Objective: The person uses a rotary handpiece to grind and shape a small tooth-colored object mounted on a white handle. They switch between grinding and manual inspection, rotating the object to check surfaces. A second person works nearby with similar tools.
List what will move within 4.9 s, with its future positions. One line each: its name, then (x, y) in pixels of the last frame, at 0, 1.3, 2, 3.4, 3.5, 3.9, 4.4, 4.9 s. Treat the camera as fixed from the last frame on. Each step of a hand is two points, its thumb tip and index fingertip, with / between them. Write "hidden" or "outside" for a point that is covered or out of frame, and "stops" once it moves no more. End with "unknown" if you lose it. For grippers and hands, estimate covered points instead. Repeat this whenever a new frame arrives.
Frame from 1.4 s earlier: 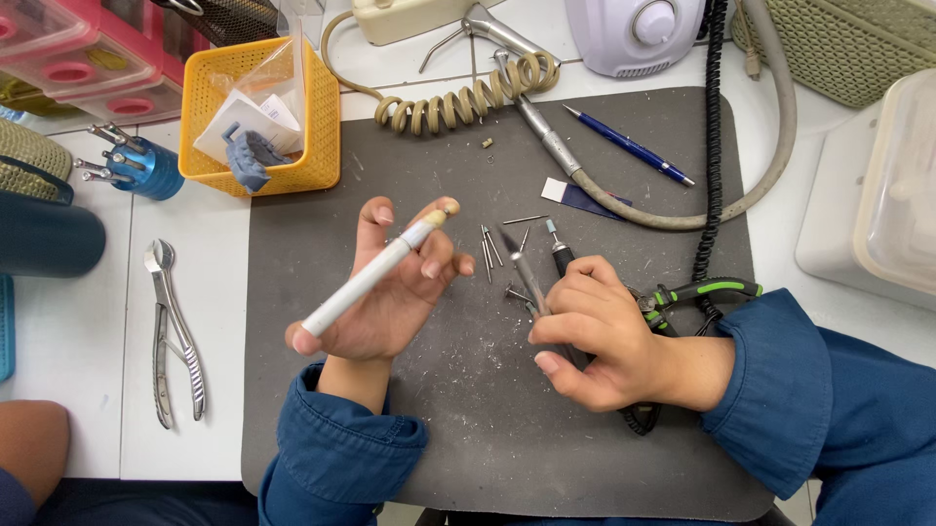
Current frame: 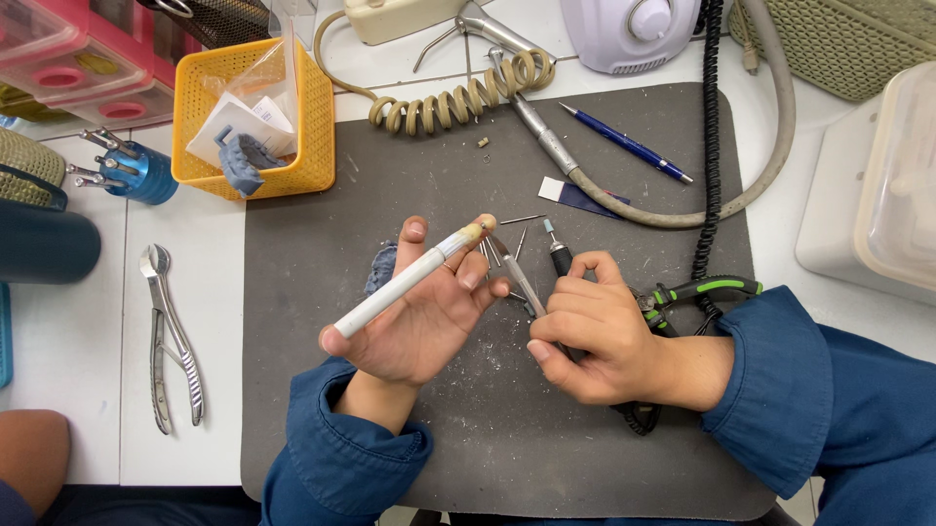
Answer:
white holder stick with yellowish tip: (408, 279) (410, 281) (413, 283) (415, 284) (416, 284) (428, 298) (431, 300) (448, 312)
left hand: (324, 337)/(413, 226) (334, 344)/(408, 226) (337, 347)/(411, 229) (338, 354)/(411, 229) (339, 354)/(410, 229) (377, 382)/(417, 236) (381, 388)/(419, 237) (437, 240)/(432, 253)

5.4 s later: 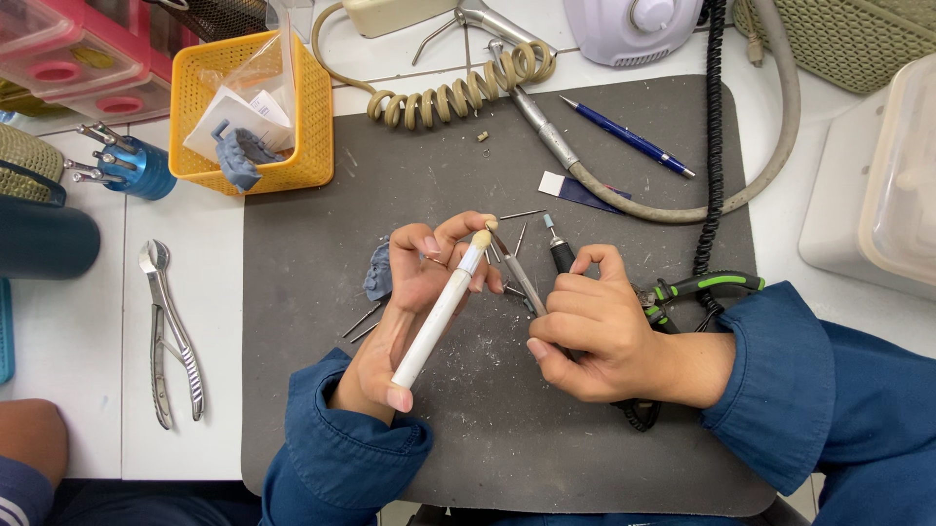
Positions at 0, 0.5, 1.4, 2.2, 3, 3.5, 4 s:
white holder stick with yellowish tip: (442, 308) (463, 318) (517, 340) (517, 339) (516, 339) (516, 338) (513, 325)
small tooth-colored crown: (490, 222) (486, 223) (505, 252) (505, 250) (503, 249) stops
metal craft knife: (524, 281) (533, 258) (551, 239) (552, 244) (556, 236) stops
left hand: (432, 234)/(429, 249) (459, 420)/(436, 249) (537, 420)/(482, 322) (538, 415)/(487, 324) (536, 422)/(484, 322) (536, 418)/(482, 321) (533, 395)/(486, 315)
right hand: (535, 345)/(544, 345) (544, 325)/(549, 319) (555, 237)/(549, 219) (563, 237)/(565, 230) (563, 236)/(575, 220) (558, 241)/(573, 225) (561, 232)/(576, 219)

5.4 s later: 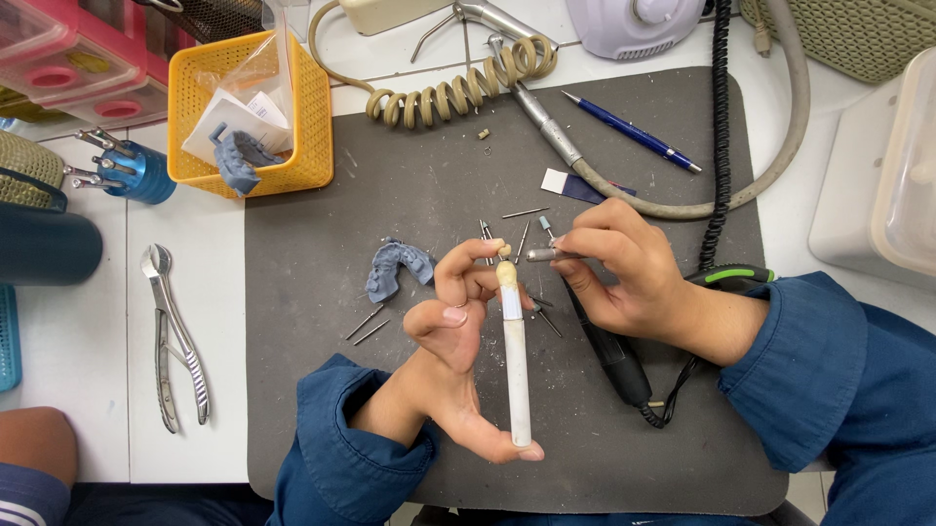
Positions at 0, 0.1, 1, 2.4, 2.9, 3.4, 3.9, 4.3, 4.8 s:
white holder stick with yellowish tip: (515, 354) (516, 354) (539, 335) (544, 340) (509, 329) (513, 332) (513, 329) stops
small tooth-colored crown: (505, 250) (504, 249) (522, 250) (537, 252) (497, 233) (502, 234) stops
metal craft knife: (548, 254) (557, 245) (573, 273) (568, 273) (544, 247) stops
left hand: (533, 453)/(455, 311) (534, 454)/(456, 311) (561, 410)/(510, 309) (563, 429)/(518, 288) (537, 422)/(456, 285) (538, 424)/(465, 290) (541, 415)/(473, 290) (543, 407)/(475, 291) (547, 402)/(484, 296)
right hand: (552, 266)/(562, 243) (557, 255)/(569, 234) (544, 307)/(538, 310) (538, 309)/(546, 310) (552, 255)/(550, 241) (557, 245)/(558, 233) stops

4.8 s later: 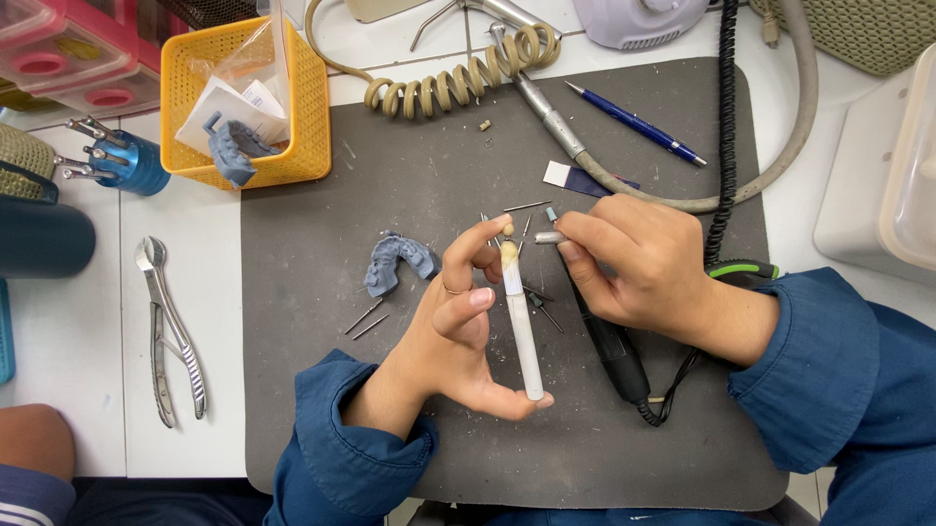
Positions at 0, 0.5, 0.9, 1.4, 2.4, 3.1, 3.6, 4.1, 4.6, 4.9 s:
white holder stick with yellowish tip: (521, 321) (520, 317) (507, 331) (508, 338) (523, 332) (445, 288) (458, 336) (479, 324) (475, 316) (474, 305)
small tooth-colored crown: (507, 229) (506, 228) (507, 227) (512, 230) (513, 234) (406, 192) (565, 294) (589, 302) (585, 299) (585, 295)
metal craft knife: (550, 237) (550, 234) (553, 234) (557, 237) (557, 246) (509, 293) (520, 340) stops
left hand: (550, 399)/(488, 292) (546, 392)/(487, 296) (526, 437)/(431, 269) (503, 386)/(436, 227) (550, 417)/(462, 298) (509, 373)/(350, 261) (370, 366)/(490, 226) (357, 348)/(519, 236) (350, 333)/(521, 233) (354, 311)/(521, 231)
right hand: (561, 237)/(565, 225) (564, 237)/(567, 221) (564, 237)/(563, 223) (563, 247)/(558, 233) (568, 244)/(564, 231) (537, 329)/(498, 280) (568, 320)/(591, 256) (575, 314)/(584, 285) (575, 314)/(588, 275) (574, 309)/(586, 276)

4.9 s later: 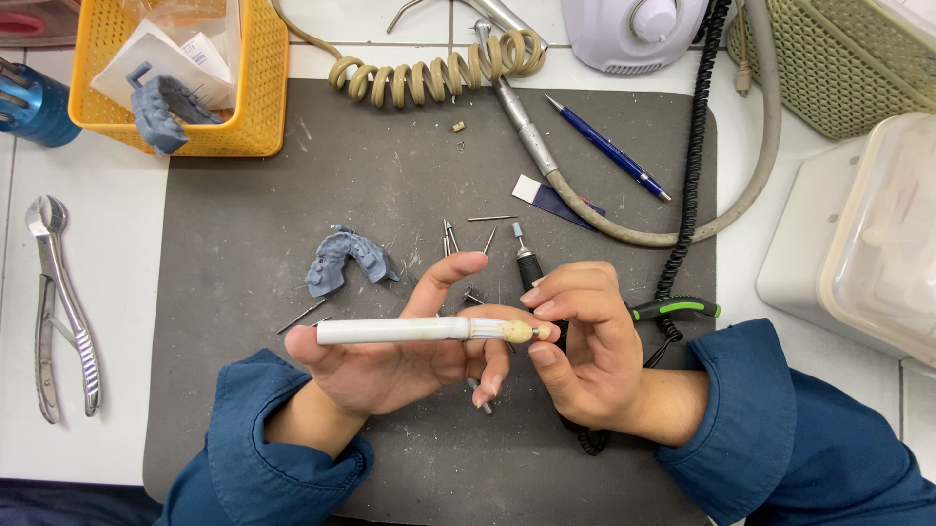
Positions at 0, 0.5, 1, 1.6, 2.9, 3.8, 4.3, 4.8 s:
white holder stick with yellowish tip: (423, 330) (426, 347) (484, 415) (500, 401) (435, 269) (445, 247) (433, 244) (433, 244)
small tooth-colored crown: (544, 332) (538, 316) (530, 307) hidden (538, 244) (489, 323) (485, 315) (439, 293)
black rotary handpiece: (535, 281) (535, 281) (535, 281) (535, 281) (535, 281) (535, 281) (535, 281) (538, 346)
left hand: (281, 327)/(483, 252) (295, 388)/(471, 239) (462, 469)/(483, 261) (486, 490)/(466, 336) (336, 284)/(454, 260) (473, 325)/(489, 310) (475, 327)/(489, 311) (437, 300)/(437, 291)
right hand: (530, 344)/(547, 310) (532, 326)/(545, 300) (534, 313)/(544, 299) (529, 310)/(531, 293) (541, 253)/(532, 233) (496, 332)/(483, 314) (492, 322)/(485, 288) (544, 329)/(499, 300)

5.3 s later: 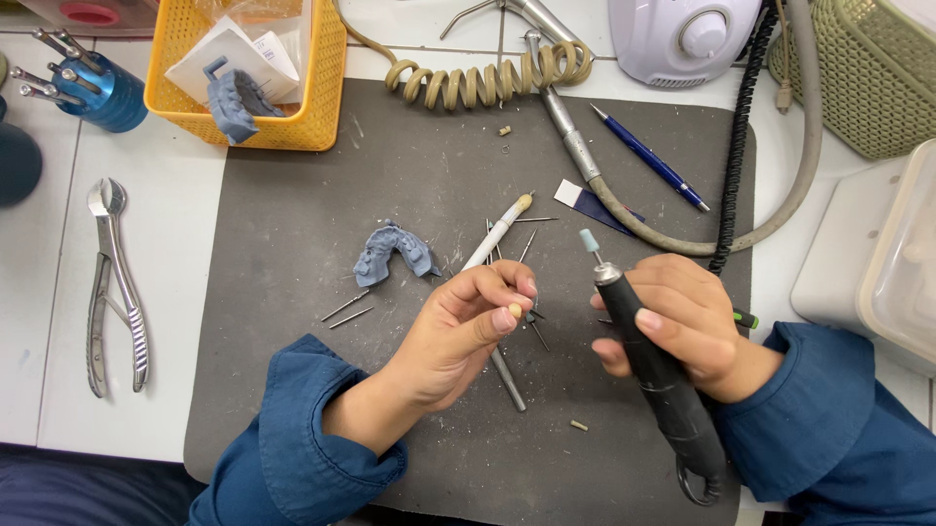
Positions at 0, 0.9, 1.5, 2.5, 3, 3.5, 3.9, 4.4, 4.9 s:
small tooth-colored crown: (515, 310) (544, 323) hidden hidden (540, 314) (541, 314) (541, 313) (542, 314) hidden
black rotary handpiece: (655, 368) (656, 417) (652, 417) (654, 413) (658, 408) (655, 412) (658, 409) (654, 407) (651, 414)
left hand: (511, 317)/(511, 308) (534, 328)/(533, 330) (533, 324)/(529, 328) (533, 323)/(529, 327) (534, 317)/(534, 322) stops
right hand: (588, 340)/(633, 307) (587, 396)/(607, 361) (584, 401)/(602, 366) (585, 399)/(603, 360) (591, 386)/(608, 349) (588, 396)/(602, 358) (588, 387)/(606, 349) (585, 387)/(602, 350) (580, 399)/(598, 361)

